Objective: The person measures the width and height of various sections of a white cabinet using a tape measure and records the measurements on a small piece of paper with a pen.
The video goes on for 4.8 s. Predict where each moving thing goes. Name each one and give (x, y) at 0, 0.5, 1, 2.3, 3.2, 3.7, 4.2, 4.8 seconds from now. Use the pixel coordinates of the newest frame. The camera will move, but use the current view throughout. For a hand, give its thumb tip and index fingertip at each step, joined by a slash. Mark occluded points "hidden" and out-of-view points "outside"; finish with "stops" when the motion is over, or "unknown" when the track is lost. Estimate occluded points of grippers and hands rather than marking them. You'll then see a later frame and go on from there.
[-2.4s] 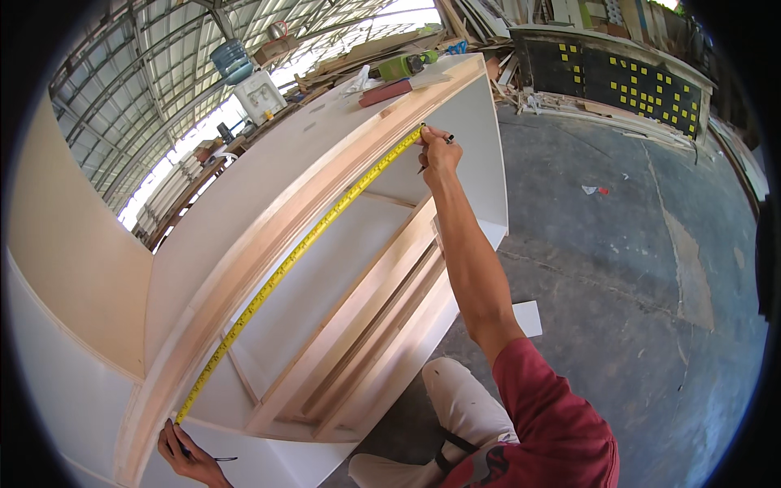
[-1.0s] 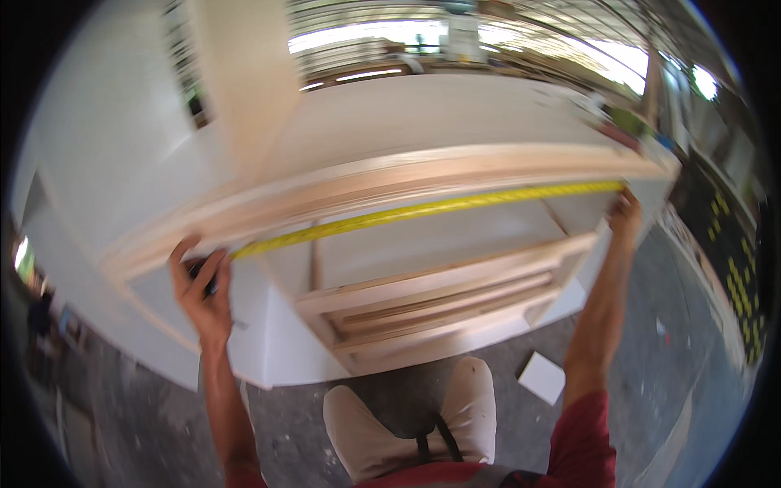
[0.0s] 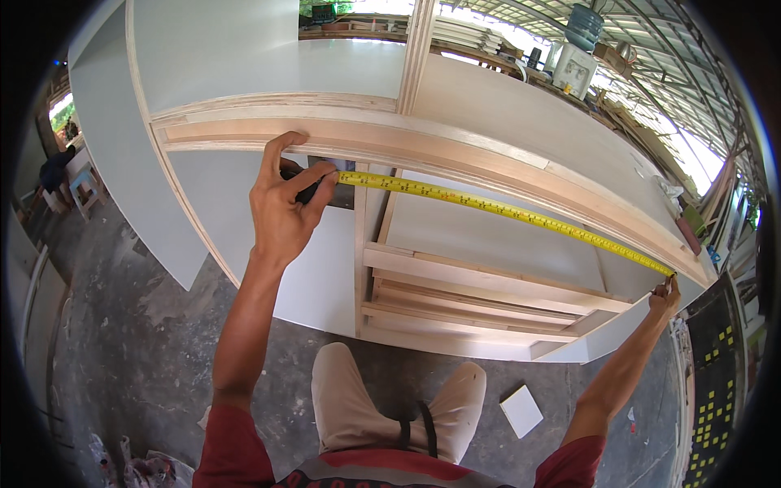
tape measure with black case and yellow blade: (300, 183) (304, 180) (307, 178) (290, 175) (299, 169) (284, 167) (299, 177) (303, 175)
left hand: (330, 178)/(331, 165) (332, 175)/(333, 163) (331, 176)/(332, 161) (315, 172)/(313, 165) (302, 169)/(306, 165) (306, 171)/(306, 164) (320, 174)/(323, 161) (325, 172)/(327, 157)

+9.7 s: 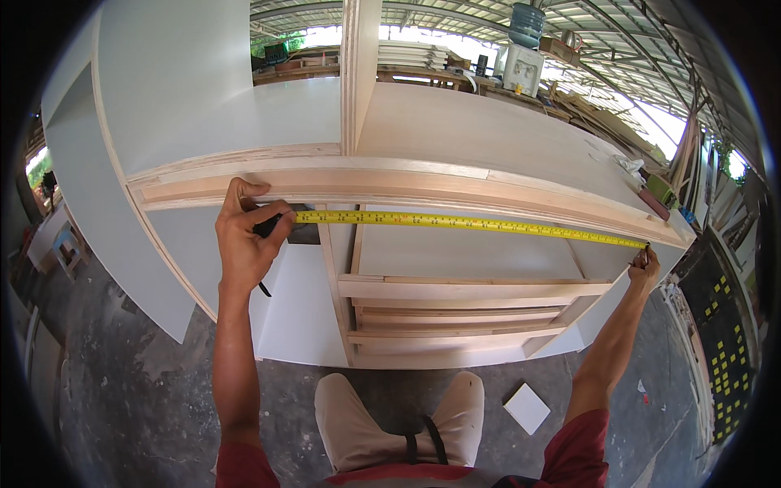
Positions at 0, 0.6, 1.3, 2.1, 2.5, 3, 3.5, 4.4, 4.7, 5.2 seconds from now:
tape measure with black case and yellow blade: (266, 224) (245, 222) (258, 218) (257, 217) (257, 218) (257, 217) (252, 218) (263, 221) stops
left hand: (288, 217)/(287, 203) (264, 217)/(264, 207) (269, 212)/(270, 206) (269, 212)/(268, 206) (270, 211)/(270, 204) (273, 212)/(272, 205) (272, 212)/(270, 204) (284, 214)/(284, 203) stops

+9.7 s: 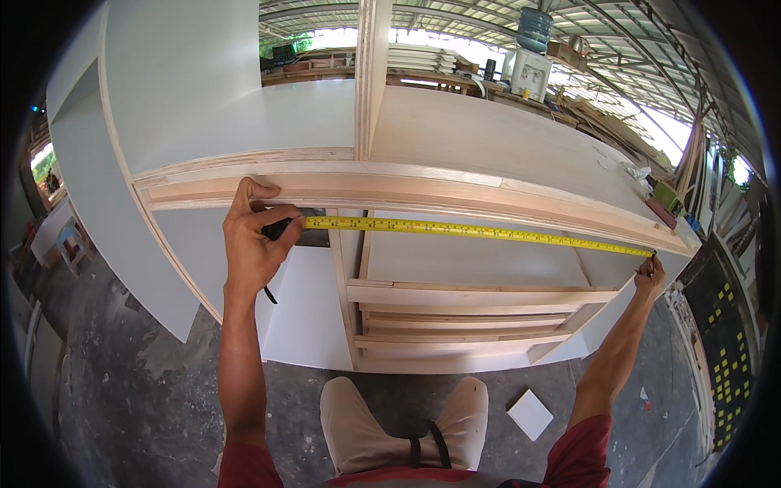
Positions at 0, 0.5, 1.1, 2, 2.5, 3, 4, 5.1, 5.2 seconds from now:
tape measure with black case and yellow blade: (276, 227) (275, 226) (273, 226) (273, 227) (248, 220) (306, 251) (339, 354) (356, 370) (350, 369)
black pen: hidden hidden hidden hidden hidden (584, 340) (536, 405) (448, 393) (435, 397)
small white rectangular sheet: (530, 415) (530, 415) (530, 415) (530, 415) (530, 415) (530, 415) (530, 415) (423, 406) (412, 412)
left hand: (299, 222)/(296, 209) (297, 222)/(296, 209) (297, 222)/(296, 209) (295, 222)/(295, 210) (267, 217)/(270, 207) (275, 242)/(281, 232) (348, 354)/(346, 357) (366, 371)/(361, 368) (359, 372)/(354, 369)
right hand: (656, 255)/(654, 253) (656, 254)/(654, 253) (655, 255)/(653, 253) (654, 254)/(652, 253) (648, 252)/(648, 248) (577, 322)/(575, 320) (510, 424)/(537, 394) (435, 397)/(443, 399) (422, 401)/(430, 402)

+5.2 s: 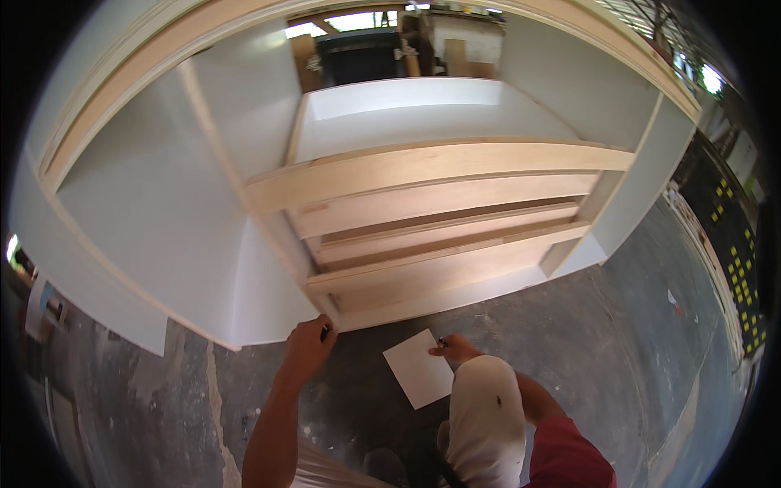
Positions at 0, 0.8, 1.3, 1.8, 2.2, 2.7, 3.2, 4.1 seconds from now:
tape measure with black case and yellow blade: (323, 332) (290, 339) (293, 343) (294, 342) (295, 344) (299, 346) stops
black pen: (443, 344) (430, 375) (421, 379) (417, 375) (413, 379) (407, 385) stops
small white rectangular sheet: (420, 368) (421, 397) stops
left hand: (335, 333)/(328, 331) (303, 340)/(301, 344) (304, 344)/(301, 348) (305, 345)/(302, 350) (307, 346)/(303, 351) (310, 349)/(308, 353) stops
right hand: (429, 352)/(439, 352) (427, 372)/(423, 360) (412, 379)/(408, 387) (415, 366)/(407, 380) (401, 382)/(400, 378) (396, 388)/(395, 383) stops

